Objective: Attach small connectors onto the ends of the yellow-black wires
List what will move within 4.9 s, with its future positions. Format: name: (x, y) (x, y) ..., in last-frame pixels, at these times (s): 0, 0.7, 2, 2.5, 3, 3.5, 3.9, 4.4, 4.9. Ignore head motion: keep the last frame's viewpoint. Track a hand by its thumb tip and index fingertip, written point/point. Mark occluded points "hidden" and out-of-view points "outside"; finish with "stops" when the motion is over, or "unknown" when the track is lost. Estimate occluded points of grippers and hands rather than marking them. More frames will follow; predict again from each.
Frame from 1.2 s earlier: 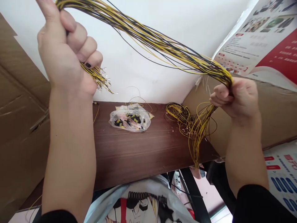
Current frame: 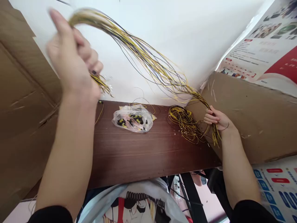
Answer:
bundle of yellow-black wires: (155, 65) (168, 110) (209, 132) (199, 137) (197, 132) (190, 122) (189, 124) (195, 120) (191, 122)
left hand: (70, 20)/(91, 55) (171, 100)/(172, 110) (194, 97)/(188, 103) (173, 111)/(174, 111) (169, 115)/(171, 114) (167, 111)/(168, 111) (170, 104)/(172, 105) (170, 104)/(173, 105) unknown
right hand: (209, 107)/(211, 116) (178, 124)/(177, 130) unknown

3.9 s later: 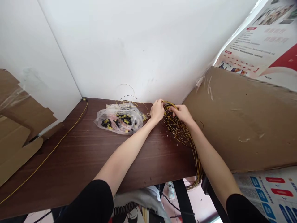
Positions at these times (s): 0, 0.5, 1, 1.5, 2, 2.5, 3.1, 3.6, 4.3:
bundle of yellow-black wires: (182, 125) (189, 120) (185, 122) (185, 121) (179, 122) (183, 122) (183, 120) (180, 124) (177, 125)
yellow-black wire pair: hidden hidden hidden (161, 96) (170, 93) (160, 96) (160, 96) (161, 95) (162, 93)
right hand: (170, 107)/(170, 111) (167, 94)/(170, 97) (164, 104)/(163, 103) (167, 96)/(165, 97) (179, 88)/(177, 89) (164, 103)/(165, 95) (156, 114)/(155, 116) (163, 102)/(160, 104) (171, 88)/(167, 92)

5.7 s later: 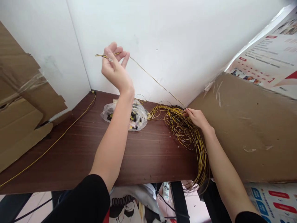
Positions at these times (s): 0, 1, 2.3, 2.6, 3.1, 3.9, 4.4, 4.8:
yellow-black wire pair: (148, 74) (173, 97) (154, 94) (147, 99) (164, 120) (99, 117) (78, 142) (87, 133)
left hand: (101, 49)/(114, 45) (175, 92)/(174, 99) (154, 59)/(155, 73) (131, 69)/(134, 79) (165, 118)/(163, 126) (93, 118)/(99, 122) (79, 120)/(86, 123) unknown
right hand: (186, 110)/(183, 114) (184, 108)/(181, 105) (173, 100)/(170, 107) (190, 107)/(186, 112) (159, 117)/(161, 122) (178, 124)/(178, 127) (185, 125)/(185, 126) (190, 118)/(190, 117)

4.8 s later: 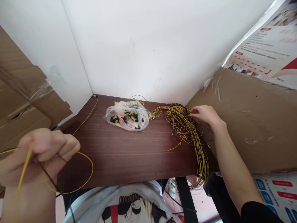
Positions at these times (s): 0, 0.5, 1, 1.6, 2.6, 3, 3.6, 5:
yellow-black wire pair: (94, 135) (102, 125) (117, 129) (129, 141) (131, 139) (138, 129) (133, 132) (112, 123)
right hand: (191, 115)/(191, 114) (181, 153)/(179, 155) (190, 140)/(187, 139) (145, 118)/(145, 119) (165, 109)/(168, 109) (143, 120)/(141, 120) (142, 122)/(142, 123) (170, 110)/(172, 108)

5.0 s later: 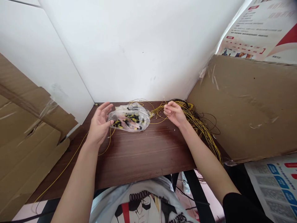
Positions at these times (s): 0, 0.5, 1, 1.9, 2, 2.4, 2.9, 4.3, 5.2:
yellow-black wire pair: (114, 127) (96, 138) (96, 139) (97, 139) stops
left hand: (114, 122)/(111, 106) (127, 113)/(129, 112) (147, 121)/(147, 117) (144, 121)/(144, 119) (145, 121)/(144, 119) (145, 121)/(145, 120) (143, 120)/(143, 119) (143, 120)/(143, 118) (140, 119)/(142, 118)
right hand: (167, 107)/(169, 105) (146, 117)/(144, 121) (143, 120)/(142, 130) (143, 123)/(141, 132) (143, 123)/(141, 132) (142, 123)/(142, 132) (141, 126)/(142, 123) (147, 120)/(146, 122) (147, 120)/(146, 121)

